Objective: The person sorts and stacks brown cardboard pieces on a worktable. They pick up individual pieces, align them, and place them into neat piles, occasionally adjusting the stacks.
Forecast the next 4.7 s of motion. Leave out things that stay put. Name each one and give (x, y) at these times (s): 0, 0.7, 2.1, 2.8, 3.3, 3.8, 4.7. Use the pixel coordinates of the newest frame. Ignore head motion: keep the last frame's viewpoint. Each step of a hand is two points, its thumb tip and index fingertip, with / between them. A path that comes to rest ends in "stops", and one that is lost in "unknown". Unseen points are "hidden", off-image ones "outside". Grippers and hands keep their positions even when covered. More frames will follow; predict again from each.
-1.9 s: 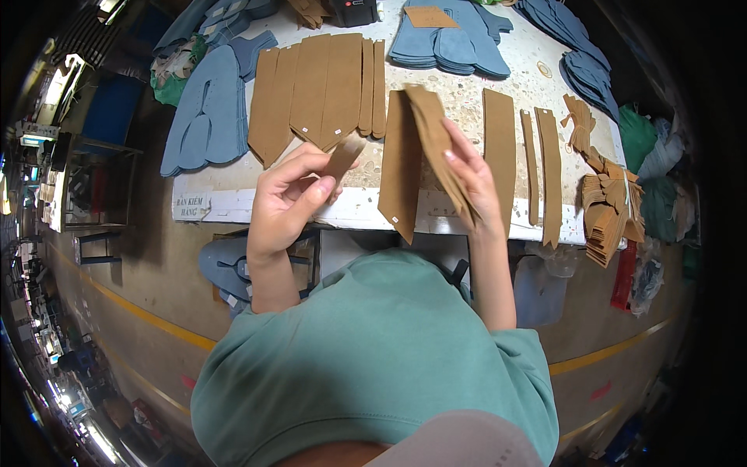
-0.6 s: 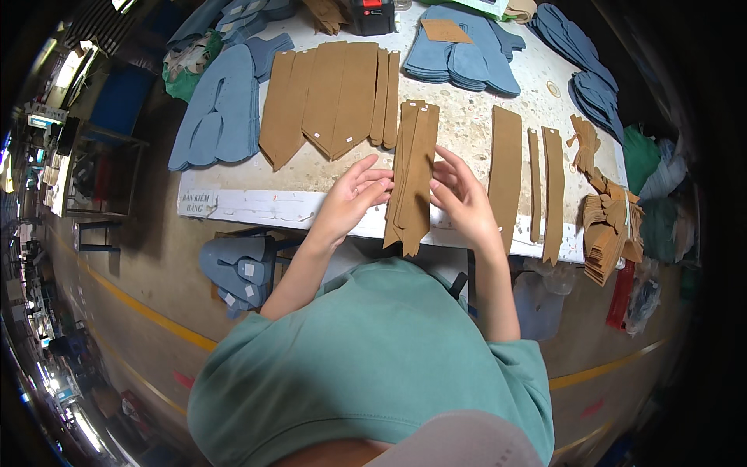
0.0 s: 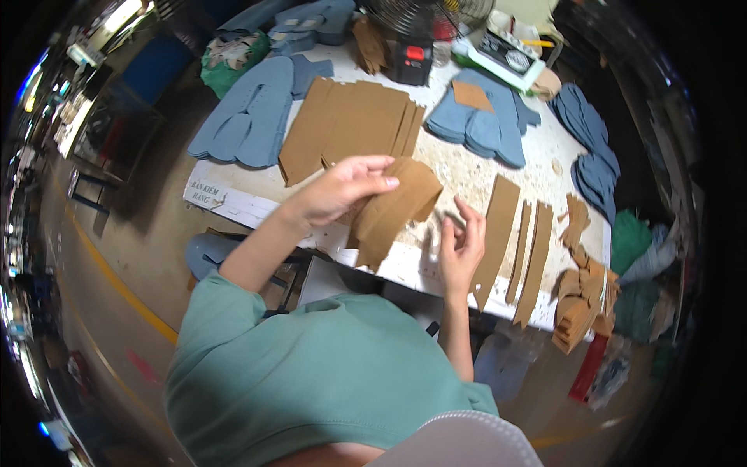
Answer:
stack of long brown strips: (394, 208) (321, 28) (393, 235) (416, 235) (435, 212) stops
bundle of narrow brown strips: (575, 224) (575, 224) (575, 224) (575, 217) (571, 195) (400, 238) (395, 235)
left hand: (391, 181)/(406, 167) (322, 9)/(327, 14) (361, 245)/(388, 216) (394, 238)/(402, 209) (374, 230)/(390, 206) (408, 228)/(422, 216) (401, 238)/(408, 217)
right hand: (446, 222)/(455, 200) (440, 222)/(441, 207) (465, 215)/(457, 200) (568, 212)/(586, 207) (571, 213)/(579, 187) (434, 220)/(444, 196) (417, 239)/(421, 220)

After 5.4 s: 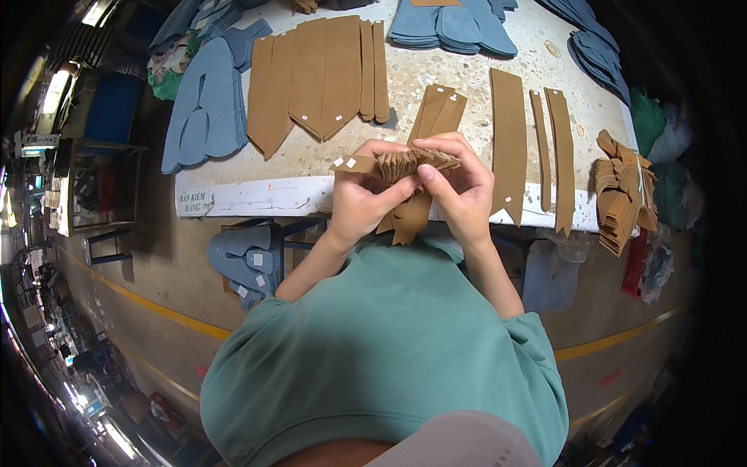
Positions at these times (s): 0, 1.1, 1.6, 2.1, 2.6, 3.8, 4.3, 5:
bundle of narrow brown strips: (399, 170) (395, 172) (392, 173) (395, 173) (395, 171) (404, 174) (384, 164) (383, 168)
narrow brown strip: hidden hidden hidden hidden hidden hidden (421, 154) (430, 130)
left hand: (415, 180)/(403, 151) (412, 175)/(405, 151) (412, 175)/(398, 150) (412, 175)/(401, 153) (413, 169)/(402, 151) (417, 174)/(407, 149) (403, 149)/(398, 129) (389, 135)/(392, 118)
right hand: (422, 170)/(417, 144) (417, 168)/(417, 145) (422, 163)/(420, 147) (419, 166)/(419, 145) (427, 161)/(440, 149) (437, 164)/(445, 155) (435, 147)/(451, 148) (467, 114)/(474, 122)

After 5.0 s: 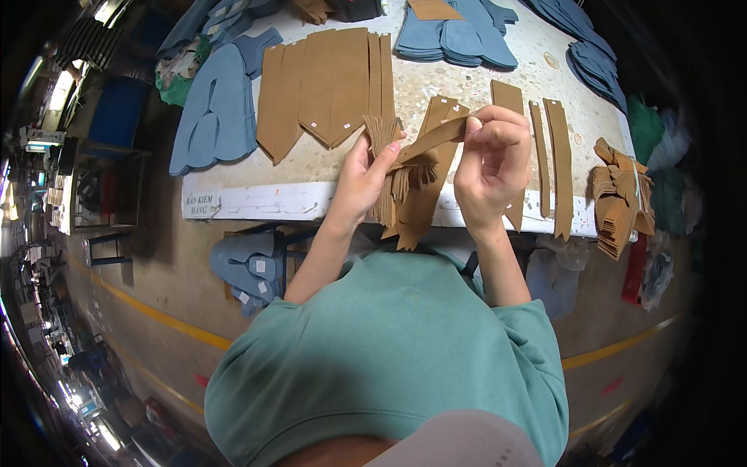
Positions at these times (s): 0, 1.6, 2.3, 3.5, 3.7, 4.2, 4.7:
bundle of narrow brown strips: (391, 172) (390, 172) (392, 170) (394, 167) (394, 168) (397, 162) (398, 156)
narrow brown strip: (434, 138) (464, 116) stops
left hand: (395, 143)/(398, 127) (377, 149)/(398, 141) (375, 146)/(399, 139) (383, 152)/(397, 139) (380, 151)/(394, 141) (391, 154)/(399, 141) (381, 139)/(396, 132)
right hand: (469, 122)/(476, 130) (406, 151)/(405, 139) (405, 152)/(411, 144) (413, 145)/(410, 138) (412, 148)/(408, 139) (408, 137)/(406, 129) (420, 116)/(420, 114)

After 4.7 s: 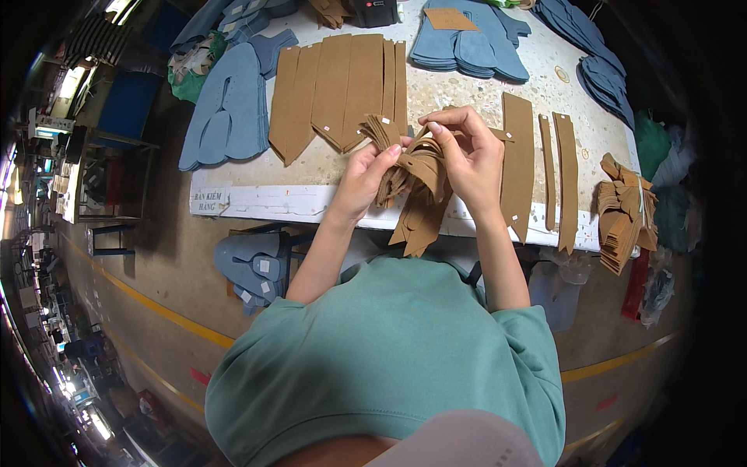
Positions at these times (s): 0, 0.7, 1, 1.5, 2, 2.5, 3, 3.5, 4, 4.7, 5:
bundle of narrow brown strips: (409, 163) (397, 161) (369, 162) (345, 160) (339, 164) (344, 165) (339, 163) (344, 161) (295, 159) (365, 169) (369, 170)
narrow brown strip: hidden hidden (397, 149) (384, 154) (407, 141) (432, 128) stops
left hand: (393, 146)/(407, 139) (391, 160)/(373, 176) (338, 145)/(349, 139) (265, 148)/(279, 132) (310, 142)/(311, 140) (339, 175)/(324, 149) (328, 181)/(319, 155) (324, 184)/(314, 162) (296, 160)/(300, 152) (373, 181)/(366, 155) (369, 187)/(363, 155)
right hand: (432, 125)/(433, 124) (435, 131)/(437, 131) (429, 133)/(431, 133) (419, 136)/(421, 132) (410, 147)/(407, 138) (365, 190)/(360, 180) (357, 170)/(358, 163) (406, 173)/(408, 153) (406, 174)/(407, 159) (385, 182)/(377, 166) (391, 180)/(375, 136)

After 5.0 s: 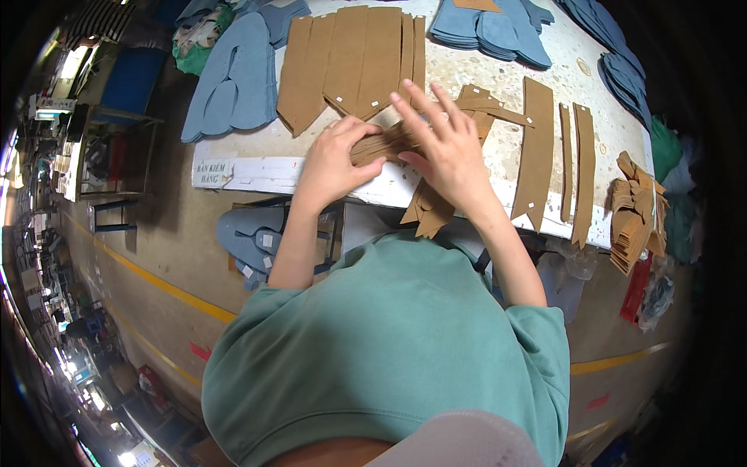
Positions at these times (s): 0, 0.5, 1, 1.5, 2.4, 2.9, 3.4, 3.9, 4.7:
bundle of narrow brown strips: (383, 145) (365, 131) (384, 132) (388, 145) (333, 116) (338, 118) (382, 138) (371, 148) (388, 157)
yellow rubber band: hidden hidden hidden hidden (357, 152) (366, 165) (425, 125) (425, 127) (426, 131)
left hand: (382, 163)/(377, 129) (365, 153)/(352, 124) (385, 154)/(377, 120) (378, 166)/(378, 133) (309, 100)/(344, 87) (304, 101)/(342, 87) (385, 159)/(377, 123) (369, 167)/(350, 127) (386, 174)/(392, 136)
right hand: (406, 157)/(391, 109) (443, 143)/(441, 131) (399, 162)/(400, 154) (414, 166)/(412, 142) (379, 144)/(375, 130) (376, 177)/(383, 166) (442, 131)/(433, 122) (423, 136)/(425, 108) (437, 133)/(436, 116)

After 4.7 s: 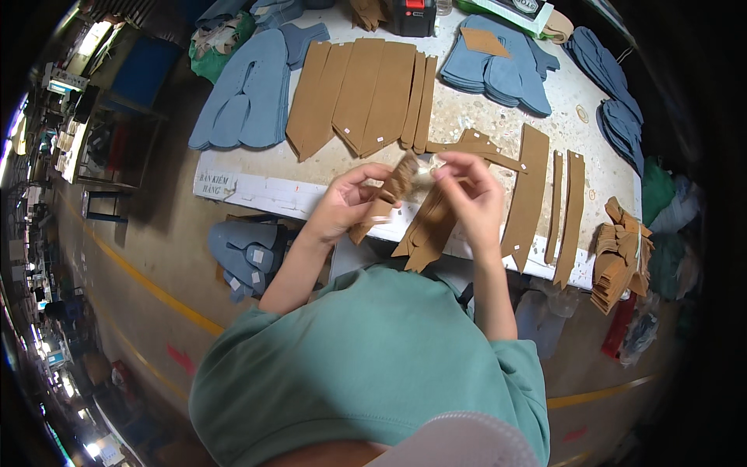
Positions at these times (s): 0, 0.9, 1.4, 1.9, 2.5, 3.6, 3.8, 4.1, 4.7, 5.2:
stack of long brown strips: (439, 210) (439, 210) (439, 210) (439, 210) (439, 210) (439, 210) (439, 210) (439, 210) (461, 198) (366, 146)
bundle of narrow brown strips: (389, 194) (360, 227) (409, 177) (444, 165) (608, 166) (605, 178) stops
narrow brown strip: (497, 159) (497, 159) (497, 159) (497, 159) (497, 159) (489, 157) (487, 158) (464, 191) hidden hidden
narrow brown strip: (456, 147) (456, 147) (456, 147) (456, 147) (456, 147) (478, 153) (477, 157) (462, 191) hidden hidden
yellow rubber band: (425, 170) (418, 246) (407, 206) hidden hidden hidden hidden hidden hidden hidden
left hand: (383, 208)/(393, 172) (351, 210)/(368, 238) (403, 176)/(410, 174) (429, 165)/(431, 138) (425, 144)/(429, 140) (468, 153)/(460, 139) (468, 163)/(464, 149) (451, 213)/(452, 181) (445, 220)/(427, 197) (356, 113)/(374, 105)
right hand: (435, 173)/(436, 157) (458, 256)/(439, 248) (402, 227)/(398, 206) (432, 187)/(447, 152) (588, 164)/(592, 159) (509, 170)/(508, 153) (509, 163)/(507, 151) (494, 165)/(493, 149) (521, 138)/(524, 125) (520, 144)/(523, 135)

